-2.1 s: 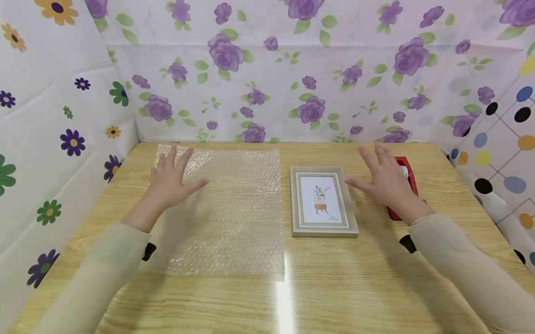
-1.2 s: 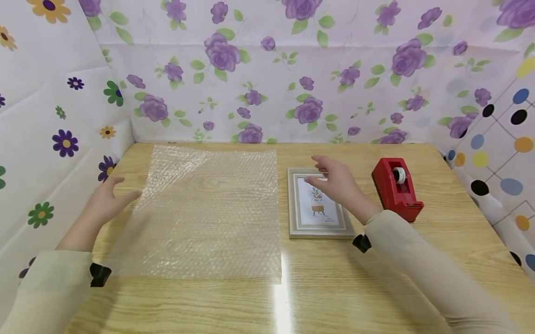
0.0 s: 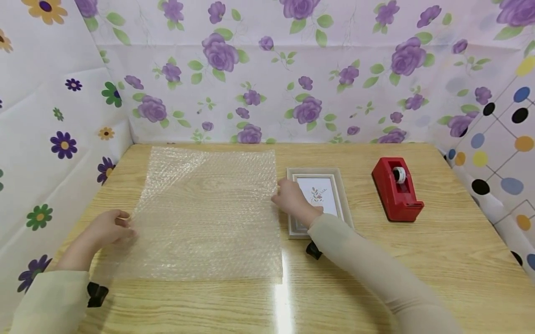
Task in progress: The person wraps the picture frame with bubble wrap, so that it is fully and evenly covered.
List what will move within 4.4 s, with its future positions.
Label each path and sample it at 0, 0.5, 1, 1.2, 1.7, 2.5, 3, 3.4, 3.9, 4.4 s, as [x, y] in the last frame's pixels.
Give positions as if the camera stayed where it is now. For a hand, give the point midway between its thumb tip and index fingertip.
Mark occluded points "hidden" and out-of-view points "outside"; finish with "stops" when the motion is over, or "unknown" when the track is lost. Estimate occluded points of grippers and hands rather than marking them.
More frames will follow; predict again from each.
clear bubble wrap sheet: [206, 208] [206, 207] [210, 210] [212, 210] [217, 210] stops
left hand: [132, 222] [133, 222] [134, 215] [126, 219] [135, 233] [133, 210] [137, 201] [140, 198] [140, 196] [134, 202]
right hand: [274, 190] [273, 185] [276, 190] [278, 193] [282, 188] [293, 179] [298, 189] [300, 193] [306, 196] [310, 191]

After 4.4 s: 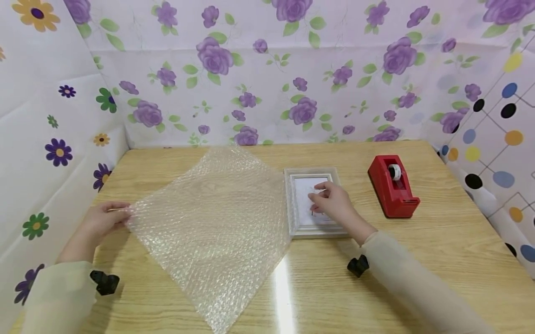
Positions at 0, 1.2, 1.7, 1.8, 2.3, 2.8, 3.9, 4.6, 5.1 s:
picture frame with plant print: [315, 201] [315, 201] [316, 202] [316, 202] [316, 202] [317, 202] [322, 198] [329, 191] [339, 180]
left hand: [132, 208] [134, 210] [135, 211] [135, 211] [135, 211] [134, 211] [133, 216] [133, 218] [140, 217]
right hand: [308, 191] [338, 197] [336, 202] [336, 202] [337, 199] [338, 199] [343, 193] [352, 185] [362, 174]

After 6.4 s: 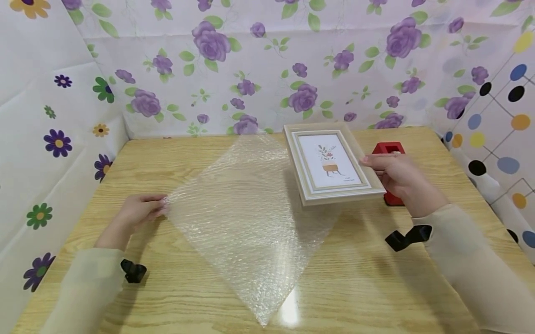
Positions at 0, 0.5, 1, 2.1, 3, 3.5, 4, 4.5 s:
clear bubble wrap sheet: [261, 202] [274, 201] [281, 198] stops
picture frame with plant print: [329, 161] [311, 165] [295, 177] [288, 180] [284, 192] [283, 194] stops
left hand: [165, 198] [177, 196] [182, 197] [186, 201] stops
right hand: [354, 159] [335, 164] [319, 175] [309, 182] [306, 189] [305, 191] stops

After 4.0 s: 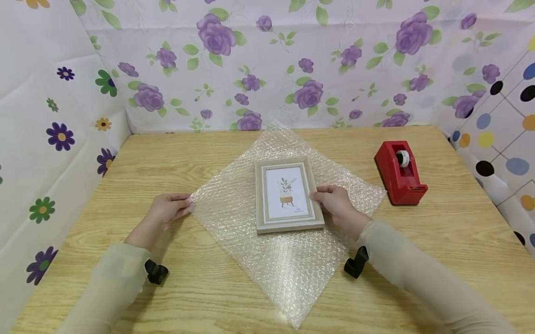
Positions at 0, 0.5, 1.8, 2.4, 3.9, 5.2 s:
left hand: [190, 197] [188, 195] [246, 249] [244, 248] [240, 217] [271, 233]
right hand: [309, 191] [311, 193] [323, 254] [326, 248] [318, 212] [318, 212]

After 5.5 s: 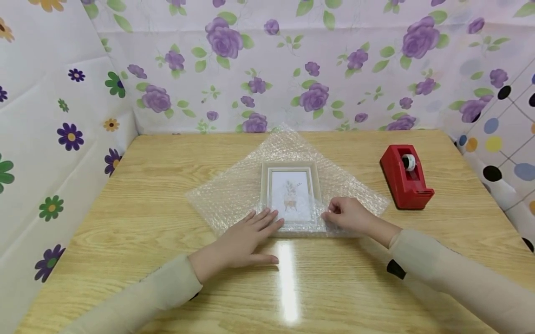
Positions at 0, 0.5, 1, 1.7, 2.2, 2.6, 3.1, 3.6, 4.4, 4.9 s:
right hand: [324, 215] [321, 197] [303, 150] [301, 140] [292, 144] [292, 147] [295, 162] [295, 174] [295, 185] [292, 191]

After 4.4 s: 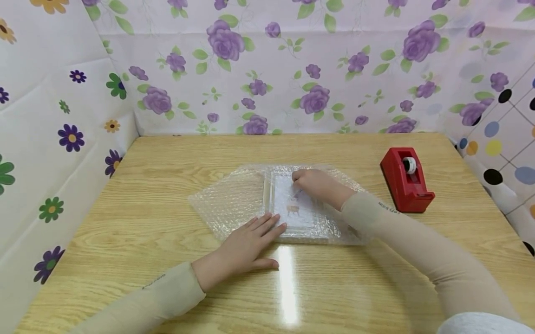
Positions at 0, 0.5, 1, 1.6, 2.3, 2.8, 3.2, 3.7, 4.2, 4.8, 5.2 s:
right hand: [295, 187] [292, 194] [290, 202] [290, 203] unknown

